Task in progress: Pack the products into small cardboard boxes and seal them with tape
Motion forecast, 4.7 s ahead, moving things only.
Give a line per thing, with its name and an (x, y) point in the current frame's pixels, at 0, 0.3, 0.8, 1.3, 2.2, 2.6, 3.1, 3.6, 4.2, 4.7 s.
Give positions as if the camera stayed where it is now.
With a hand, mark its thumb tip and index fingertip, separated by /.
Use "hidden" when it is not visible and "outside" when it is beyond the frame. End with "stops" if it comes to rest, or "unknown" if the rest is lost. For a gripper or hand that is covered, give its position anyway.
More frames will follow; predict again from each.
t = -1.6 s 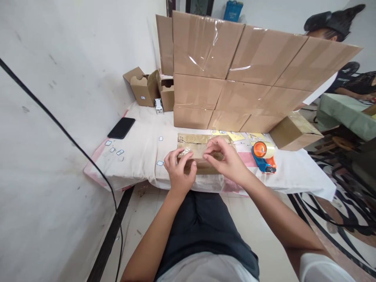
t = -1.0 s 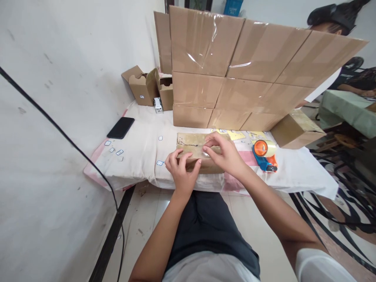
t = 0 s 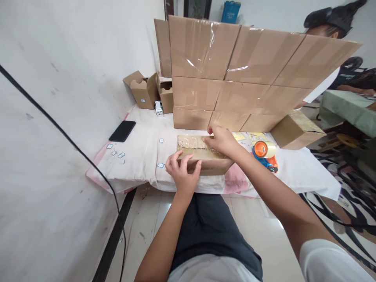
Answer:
small blue-edged white label: hidden hidden hidden hidden hidden (239, 198) (241, 172) (234, 166) (223, 174) (223, 173)
left hand: (198, 160)/(192, 157) (202, 164)/(209, 157) (202, 165)/(209, 160) (165, 145)/(165, 140) (189, 172)/(191, 172) (228, 197)/(238, 196) (209, 170)/(208, 169) (229, 182)/(226, 172) (216, 175)/(210, 165) (222, 174)/(223, 171)
right hand: (204, 139)/(208, 134) (193, 145)/(203, 140) (236, 147)/(229, 148) (235, 171)/(237, 149) (239, 191)/(239, 187) (243, 199)/(246, 201) (243, 172)/(239, 173) (235, 166)/(233, 158) (223, 172)/(226, 165) (224, 171)/(226, 164)

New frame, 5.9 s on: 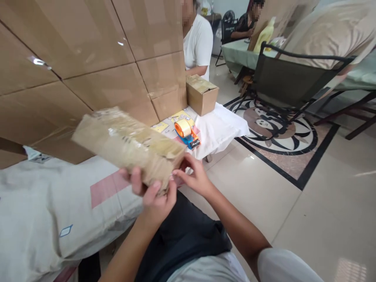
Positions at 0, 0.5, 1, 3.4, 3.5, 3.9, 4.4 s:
small cardboard box with glossy taped top: (130, 149) (228, 116) (213, 102) (190, 104) stops
small brown cardboard box: hidden hidden hidden outside (36, 166) (97, 157) (97, 161)
green and white product pack: (32, 150) (32, 150) (32, 150) (32, 150) (32, 150) (32, 150) outside
left hand: (169, 179)/(157, 184) (234, 136)/(237, 125) (222, 117)/(224, 107) unknown
right hand: (170, 175)/(174, 159) (236, 136)/(240, 134) (224, 118)/(227, 116) outside (73, 147)/(50, 155) (121, 142)/(115, 138) (128, 133)/(122, 134)

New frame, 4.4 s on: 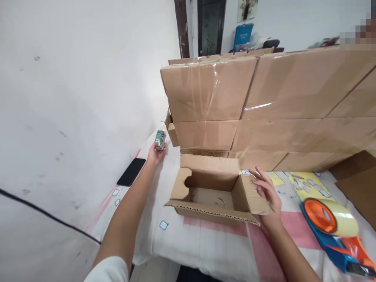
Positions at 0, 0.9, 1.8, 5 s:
small brown cardboard box: (213, 192) (219, 202) (218, 203) outside
orange and blue tape dispenser: (336, 231) (336, 231) (336, 231) outside
green and white product pack: (160, 140) (217, 189) (204, 204) hidden
left hand: (161, 140)/(165, 141) (208, 206)/(204, 184) (192, 206)/(196, 194) outside
right hand: (259, 188)/(252, 185) (244, 204)/(249, 195) (250, 200)/(243, 196) (365, 280)/(373, 280)

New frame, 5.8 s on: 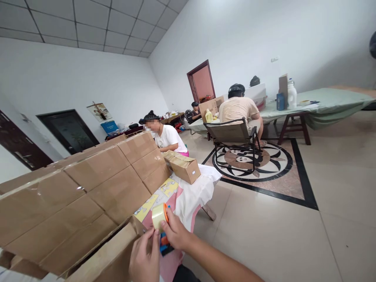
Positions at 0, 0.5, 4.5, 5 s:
orange and blue tape dispenser: (163, 225) (163, 229) (176, 215) (161, 201)
left hand: (157, 232)/(155, 231) (161, 239)/(154, 237) unknown
right hand: (161, 222)/(158, 217) (159, 231)/(159, 223) (167, 189)/(169, 205) (150, 191)/(156, 189)

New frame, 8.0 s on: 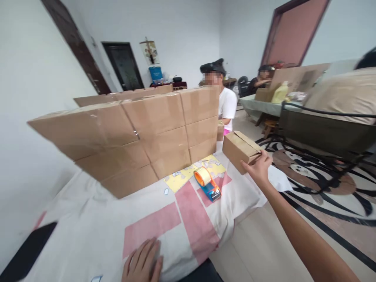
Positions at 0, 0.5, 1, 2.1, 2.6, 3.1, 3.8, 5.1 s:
small brown cardboard box: (242, 151) (229, 143) stops
small brown cardboard box: hidden (76, 171) (87, 162) (146, 208) (154, 208) (160, 208) (147, 217) (146, 215)
white and brown snack packet: hidden hidden hidden (94, 173) (67, 174) (13, 177) (70, 238) (144, 218)
right hand: (240, 160)/(261, 149) (191, 160)/(196, 155) (60, 176)/(76, 159) (173, 190)/(173, 193) unknown

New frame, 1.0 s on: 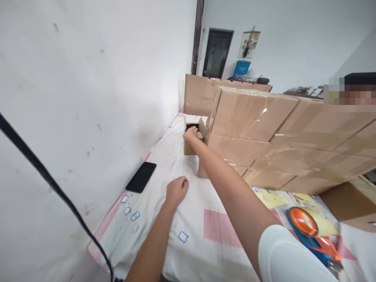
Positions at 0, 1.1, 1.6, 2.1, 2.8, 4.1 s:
small brown cardboard box: (193, 136) (260, 225) (255, 225) (252, 226) (255, 233) (273, 239)
white and brown snack packet: hidden (194, 148) (193, 144) (192, 135) hidden (277, 245)
left hand: (186, 183)/(187, 185) (183, 176)/(178, 173) unknown
right hand: (178, 139)/(187, 130) (344, 248)/(341, 252) unknown

